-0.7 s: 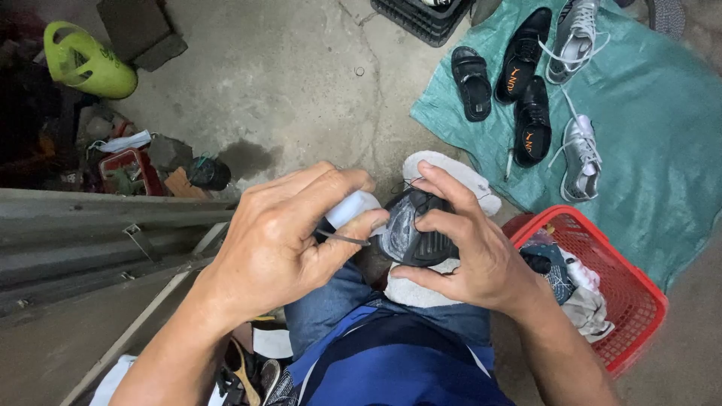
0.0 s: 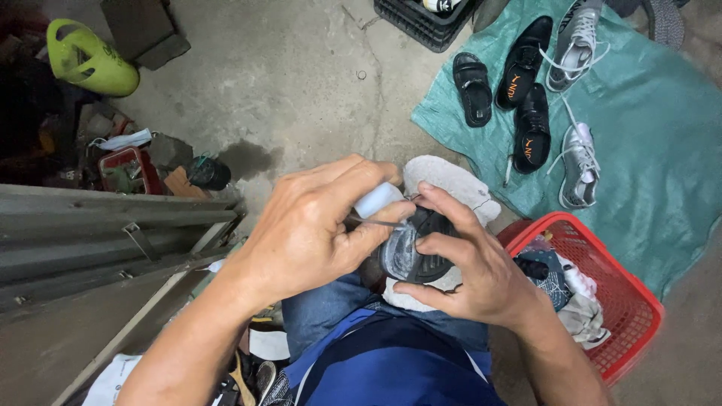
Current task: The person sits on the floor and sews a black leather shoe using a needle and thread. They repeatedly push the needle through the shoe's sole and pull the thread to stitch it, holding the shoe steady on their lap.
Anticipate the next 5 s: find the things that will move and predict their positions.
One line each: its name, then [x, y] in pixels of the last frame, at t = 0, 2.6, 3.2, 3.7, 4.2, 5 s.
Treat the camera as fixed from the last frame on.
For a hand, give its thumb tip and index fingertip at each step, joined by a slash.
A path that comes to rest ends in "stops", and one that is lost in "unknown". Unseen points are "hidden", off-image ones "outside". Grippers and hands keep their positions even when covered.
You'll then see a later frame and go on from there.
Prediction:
black leather sandal: [415, 245] hidden [442, 231] [476, 228] [423, 222] [398, 206]
small white glue bottle: [378, 201] [247, 256] stops
left hand: [407, 214]/[396, 183] [247, 267]/[232, 259] [321, 226]/[322, 219] [466, 265]/[468, 236] [388, 254]/[386, 228] [346, 237]/[348, 213]

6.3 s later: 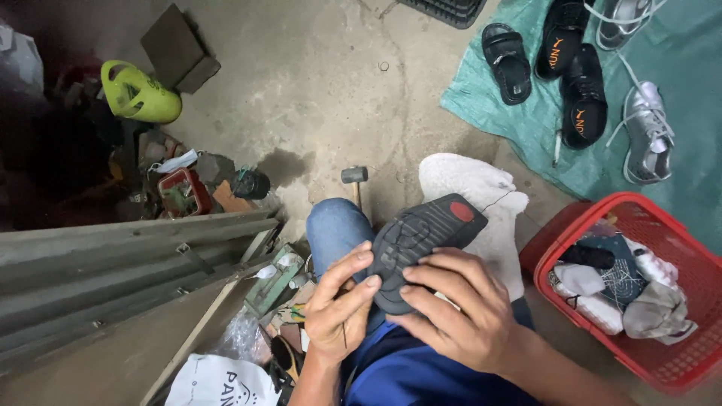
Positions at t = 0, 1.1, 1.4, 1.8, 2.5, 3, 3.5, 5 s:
black leather sandal: [426, 242] [409, 268] [400, 255] [402, 253] [535, 253] [451, 231] [438, 231] [433, 239]
sewing awl needle: [344, 333] [321, 309] [316, 304] [314, 298] [455, 302] [327, 257] [454, 267] [460, 253]
left hand: [371, 293]/[373, 278] [354, 309]/[362, 301] [338, 288]/[340, 279] [337, 284]/[338, 272] [482, 283]/[490, 253] [338, 254]/[333, 239] [439, 299]/[445, 268] [447, 280]/[455, 252]
right hand: [387, 317]/[405, 291] [432, 285]/[430, 257] [466, 260]/[453, 222] [624, 234]/[610, 239] [550, 288]/[569, 247] [498, 246]/[499, 237] [495, 246]/[479, 237] [480, 249]/[470, 247]

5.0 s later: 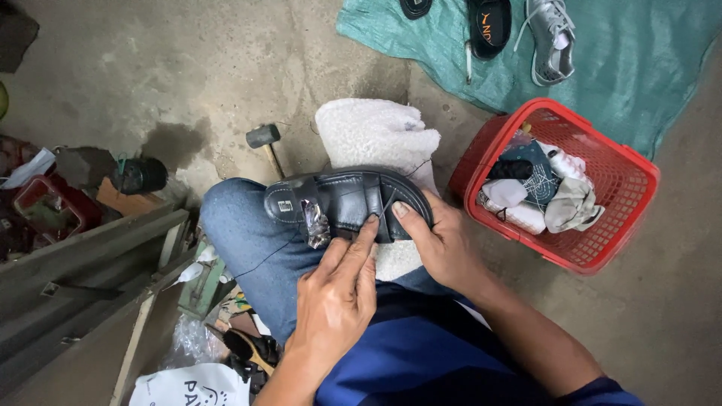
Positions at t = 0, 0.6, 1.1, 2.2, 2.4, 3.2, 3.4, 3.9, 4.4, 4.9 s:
black leather sandal: [347, 206] [339, 214] [317, 218] [315, 218] [298, 232] [319, 235] [319, 240] [308, 237] [296, 249] [309, 245]
sewing awl needle: [378, 219] [339, 230] [312, 229] [301, 221] [262, 235] [291, 240] [299, 251] [286, 253] [216, 311] [250, 272]
black thread: [420, 167] [420, 167] [420, 167] [420, 167] [420, 167] [362, 243] [350, 234] [323, 248] [254, 269] [251, 272]
left hand: [370, 252]/[373, 219] [320, 268]/[332, 233] [286, 259]/[306, 230] [291, 236]/[297, 223] [255, 236]/[265, 230] [291, 249]/[291, 246] [301, 268]/[299, 256] [301, 268]/[280, 256] [242, 298]/[231, 304] [258, 276]/[249, 305]
right hand: [400, 206]/[391, 204] [363, 230]/[377, 205] [332, 261]/[349, 215] [314, 273]/[333, 214] [272, 319]/[305, 228] [389, 249]/[377, 261] [368, 247]/[357, 242] [335, 264]/[309, 221] [339, 246]/[317, 232] [365, 296]/[353, 321]

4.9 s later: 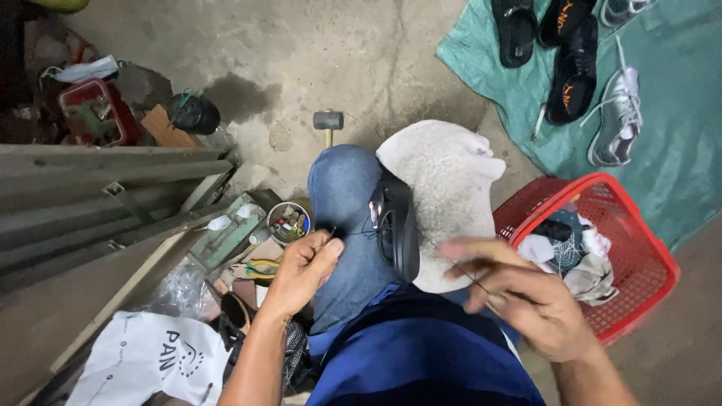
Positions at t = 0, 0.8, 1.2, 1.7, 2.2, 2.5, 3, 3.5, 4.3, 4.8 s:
black leather sandal: [395, 229] [417, 218] [418, 216] [418, 215] [424, 215] stops
sewing awl needle: [331, 236] [376, 216] [423, 251] [413, 257] [403, 235] [325, 330] [179, 295] [260, 290] [450, 281] [453, 276]
black thread: [359, 233] [383, 219] [338, 233] [339, 234] [324, 236] [326, 241] [329, 246] [339, 251] [347, 252] [347, 251]
left hand: [339, 242]/[318, 266] [386, 219]/[395, 209] [429, 246]/[418, 249] [430, 266]/[421, 281] [415, 230]/[420, 228] [337, 295]/[325, 312] [195, 283]/[185, 282] [431, 258]/[442, 241] [456, 268]/[471, 232] [451, 269]/[469, 232]
right hand: [486, 286]/[462, 306] [442, 251]/[465, 259] [446, 248]/[471, 261] [447, 248]/[471, 259] [450, 246]/[475, 257] [457, 241]/[478, 247] [459, 236]/[480, 243] [461, 241]/[483, 246] [603, 255]/[563, 237] [469, 262]/[502, 278]

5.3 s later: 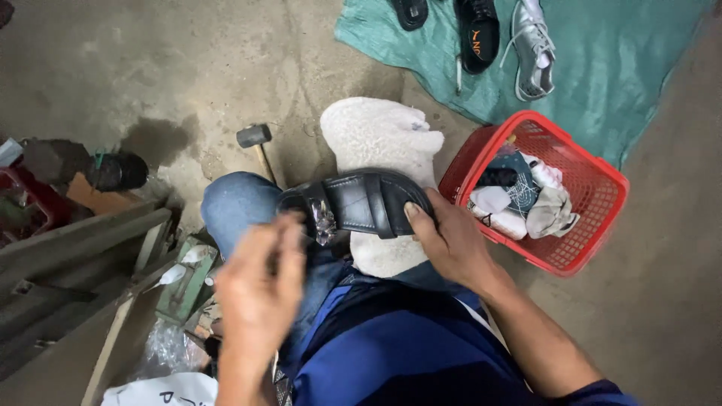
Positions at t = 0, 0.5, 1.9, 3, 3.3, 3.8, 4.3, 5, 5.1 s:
black leather sandal: [355, 206] [356, 203] [359, 182] [330, 206] [327, 200] [327, 196] [331, 196] [331, 195] [319, 205]
sewing awl needle: [391, 241] [399, 206] [366, 201] [310, 234] [310, 232] [311, 232] [322, 220] [331, 208] [294, 214]
black thread: [353, 251] [417, 229] stops
left hand: [303, 240]/[298, 217] [385, 246]/[391, 213] [345, 231]/[361, 199] [316, 240]/[303, 240] [318, 235]/[299, 243] [321, 234]/[293, 250] [299, 246]/[318, 216] [316, 224]/[323, 212] [289, 223]/[294, 217]
right hand: [410, 208]/[422, 225] [414, 206]/[420, 222] [366, 223]/[387, 200] [323, 252]/[342, 216] [325, 255]/[341, 215] [328, 247]/[344, 213] [337, 249]/[355, 214] [327, 240]/[352, 206] [300, 262]/[328, 212]

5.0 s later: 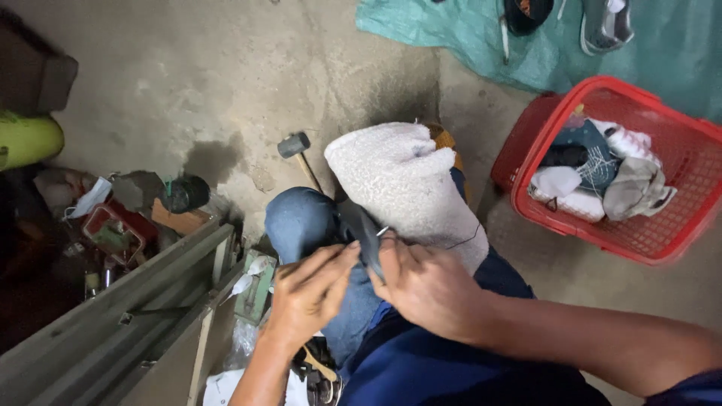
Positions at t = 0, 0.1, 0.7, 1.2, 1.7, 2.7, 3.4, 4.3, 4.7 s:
black leather sandal: [361, 233] [348, 248] [349, 260] [352, 263] [347, 260] [322, 283] [367, 250] [372, 251] [383, 252]
sewing awl needle: [363, 244] [327, 253] [319, 262] [334, 262] [336, 259] [299, 286] [342, 283] [390, 321] [362, 237]
black thread: [465, 240] [465, 240] [406, 215] [423, 179] [438, 186] [327, 248] [302, 259] [301, 261] [289, 267]
left hand: [349, 262]/[355, 250] [323, 263]/[328, 255] [315, 268]/[319, 261] [333, 268]/[341, 264] [342, 274]/[343, 261] [300, 294]/[314, 322] [351, 275]/[350, 267] [399, 299]/[389, 318] [364, 245]/[354, 248]
right hand: [364, 270]/[386, 235] [340, 297]/[361, 247] [537, 179]/[546, 188] [391, 269]/[383, 267] [381, 258]/[367, 239] [412, 338]/[409, 356] [407, 249]/[436, 251] [412, 246]/[433, 242] [408, 250]/[431, 251]

